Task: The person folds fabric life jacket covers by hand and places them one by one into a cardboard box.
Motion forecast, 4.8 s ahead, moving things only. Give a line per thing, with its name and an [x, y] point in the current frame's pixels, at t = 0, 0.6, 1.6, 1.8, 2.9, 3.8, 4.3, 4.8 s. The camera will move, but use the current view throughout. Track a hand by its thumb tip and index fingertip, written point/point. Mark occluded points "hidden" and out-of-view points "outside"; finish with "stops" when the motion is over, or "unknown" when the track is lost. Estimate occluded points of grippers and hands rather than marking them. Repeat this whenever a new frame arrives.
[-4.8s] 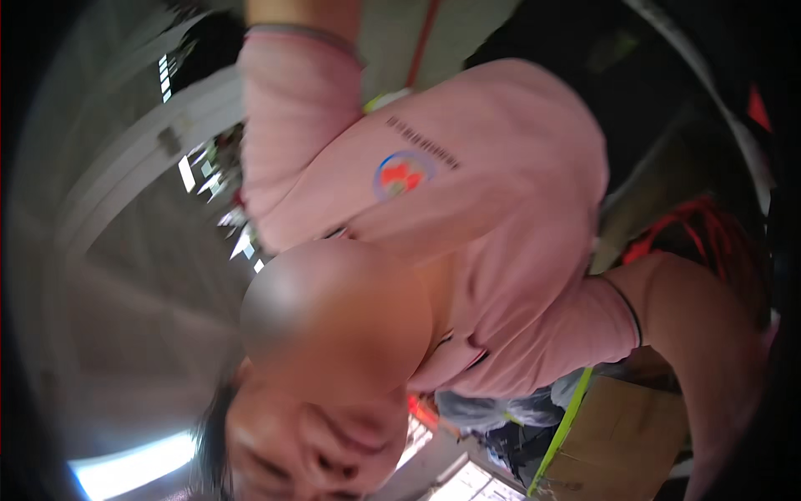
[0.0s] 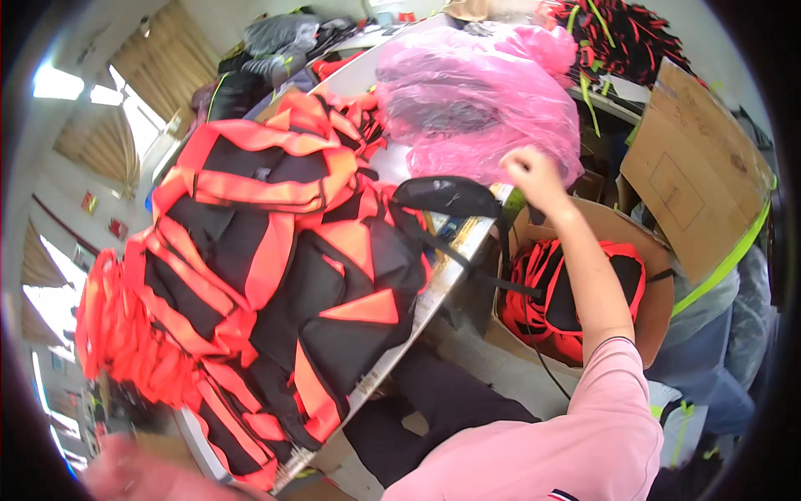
left hand: outside/[89, 457] [480, 243]/[479, 241] [489, 222]/[482, 228] [489, 224]/[482, 230] [486, 222]/[486, 226] [423, 195]/[422, 193] stops
right hand: [508, 168]/[504, 165] [500, 210]/[500, 208] [454, 176]/[457, 183] [428, 174]/[434, 181] [465, 191]/[468, 185] [446, 189]/[438, 189] [453, 186]/[451, 184] [507, 216]/[506, 214]

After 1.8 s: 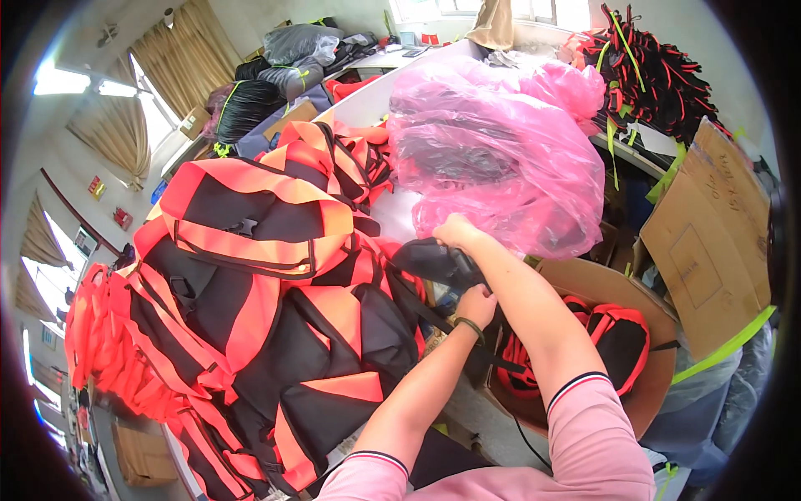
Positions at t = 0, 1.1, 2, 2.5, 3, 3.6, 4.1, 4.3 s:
black pouch with straps: [438, 262] [443, 260] [445, 264] [449, 265] [462, 265] [444, 262] [447, 264] [482, 282]
left hand: [497, 294]/[488, 298] [494, 292]/[493, 296] [428, 255]/[428, 251] [425, 253]/[429, 253] [424, 250]/[424, 248] [423, 257]/[414, 241] [421, 444]/[425, 435] [402, 465]/[406, 455]
right hand: [437, 234]/[442, 241] [476, 258]/[480, 248] [455, 252]/[446, 250] [463, 250]/[461, 247] [517, 290]/[517, 287] [469, 270]/[477, 260] [461, 248]/[470, 245] [491, 256]/[501, 251]

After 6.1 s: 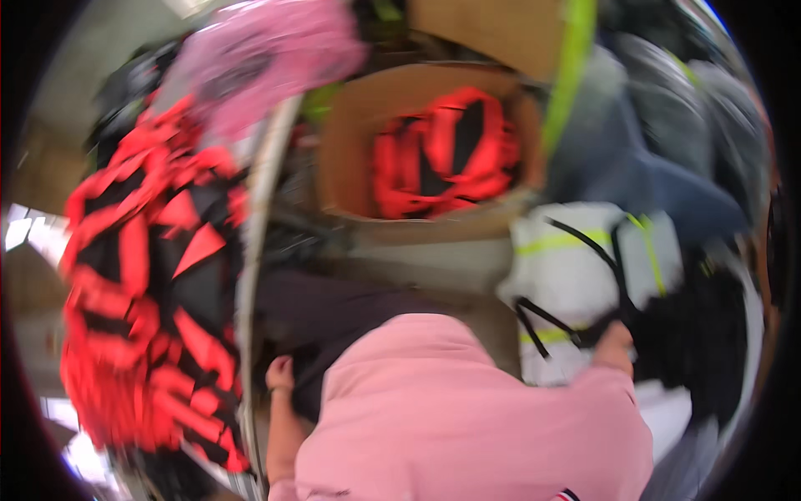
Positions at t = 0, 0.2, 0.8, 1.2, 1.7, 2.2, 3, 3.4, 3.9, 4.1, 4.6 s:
black pouch with straps: [606, 328] [629, 320] hidden hidden hidden hidden hidden hidden hidden hidden hidden
black and orange life jacket cover: [203, 301] [203, 301] [203, 301] [203, 301] [203, 301] [208, 295] [152, 325] [243, 378] [252, 382] [257, 377] [244, 375]
left hand: [293, 359]/[291, 356] [310, 354]/[308, 352] [302, 371]/[302, 366] [340, 405]/[345, 403] [318, 413]/[321, 411] [214, 343]/[205, 343] [207, 365]/[200, 356] [280, 398]/[283, 390] [229, 410]/[224, 413] [222, 390]/[237, 385] [244, 406]/[252, 404]
right hand: [613, 325]/[608, 328] [533, 281]/[527, 282] [347, 227]/[339, 224] [291, 317]/[288, 317] [256, 332]/[254, 328] [219, 259]/[208, 245] [101, 321]/[99, 321] [205, 363]/[183, 358] [253, 330]/[248, 323] [242, 327]/[234, 325] [230, 307]/[223, 312]

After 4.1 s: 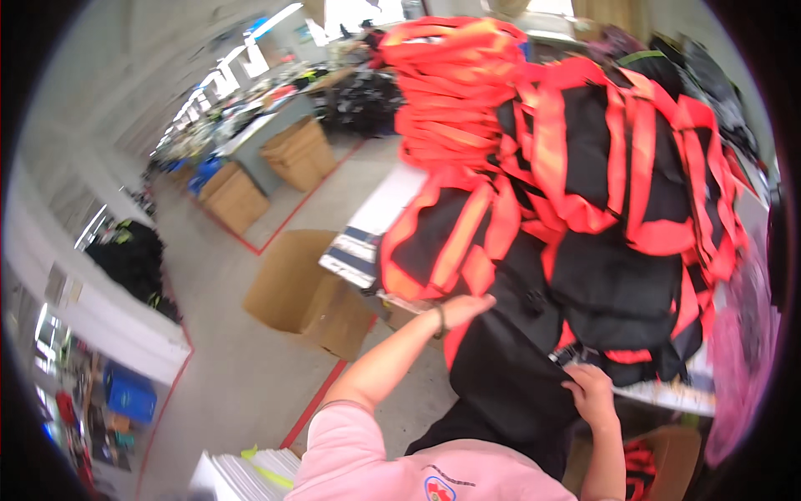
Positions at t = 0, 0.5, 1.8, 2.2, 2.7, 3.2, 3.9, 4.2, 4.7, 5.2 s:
black and orange life jacket cover: [507, 376] [524, 395] [572, 357] [560, 351] [558, 384] [564, 366] [597, 381] [556, 379] [522, 394] [534, 396]
left hand: [490, 302]/[488, 310] [486, 387]/[486, 391] [503, 382]/[524, 362] [492, 361]/[508, 351] [492, 422]/[501, 415] [509, 388]/[508, 381] [513, 397]/[515, 393] [495, 355]/[507, 349] [513, 322]/[491, 346] [517, 376]/[525, 371]
right hand: [568, 386]/[572, 375] [592, 381]/[590, 373] [623, 324]/[635, 321] [611, 339]/[617, 323] [602, 353]/[604, 343] [613, 350]/[621, 344] [666, 314]/[664, 307] [485, 362]/[485, 353] [591, 398]/[593, 402] [596, 391]/[564, 388]

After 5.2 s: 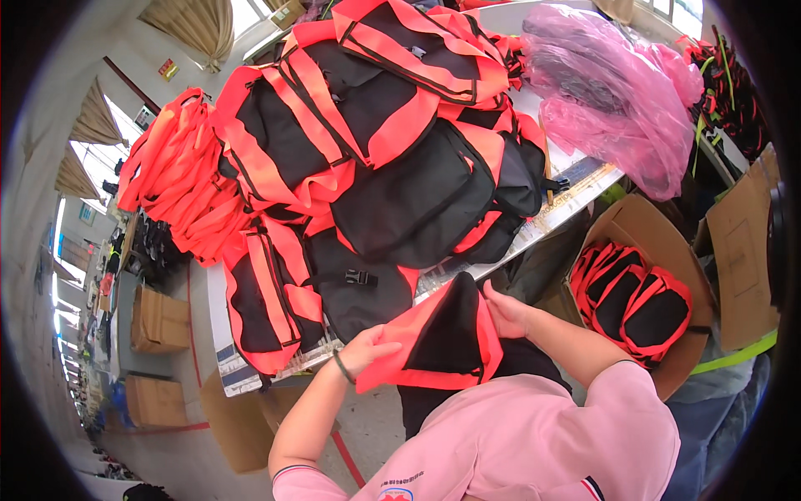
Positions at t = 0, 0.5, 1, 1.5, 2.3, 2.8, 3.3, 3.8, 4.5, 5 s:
black and orange life jacket cover: [441, 338] [444, 333] [426, 341] [415, 310] [405, 315] [429, 341] [429, 328] [445, 338] [647, 261] [621, 263]
left hand: [400, 347]/[405, 334] [374, 348]/[387, 337] [352, 384]/[384, 354] [360, 334]/[357, 327] [334, 319]/[327, 318] [349, 332]/[346, 333] [365, 326]/[357, 329] [346, 329]/[346, 322] [436, 345]/[440, 329] [370, 311]/[365, 305]
right hand: [485, 283]/[458, 307] [480, 288]/[459, 288] [473, 295]/[454, 296] [454, 250]/[453, 240] [455, 247]/[463, 235] [498, 290]/[506, 272] [460, 267]/[470, 251] [509, 274]/[485, 260] [647, 315]/[643, 316] [448, 215]/[447, 218]

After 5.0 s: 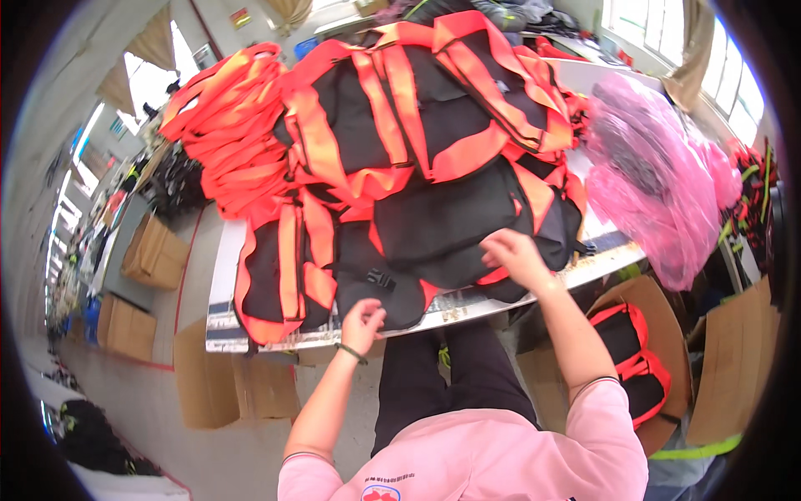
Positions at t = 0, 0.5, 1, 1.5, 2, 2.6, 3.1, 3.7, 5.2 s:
black and orange life jacket cover: [275, 269] [281, 267] [241, 262] [356, 350] [414, 331] [410, 335] [431, 305] [419, 312] [447, 302]
left hand: [383, 314]/[379, 306] [302, 301]/[283, 294] [231, 261]/[228, 257] [271, 317]/[273, 309] [337, 354]/[351, 344] [355, 400]/[369, 380] [379, 366]/[371, 345] [352, 310]/[343, 305] [368, 310]/[391, 319]
right hand: [487, 248]/[484, 250] [421, 329]/[432, 334] [430, 306]/[430, 306] [408, 275]/[397, 285] [503, 328]/[494, 309] [487, 323]/[492, 300] [506, 243]/[504, 235] [476, 271]/[481, 255] [386, 380]/[386, 376]

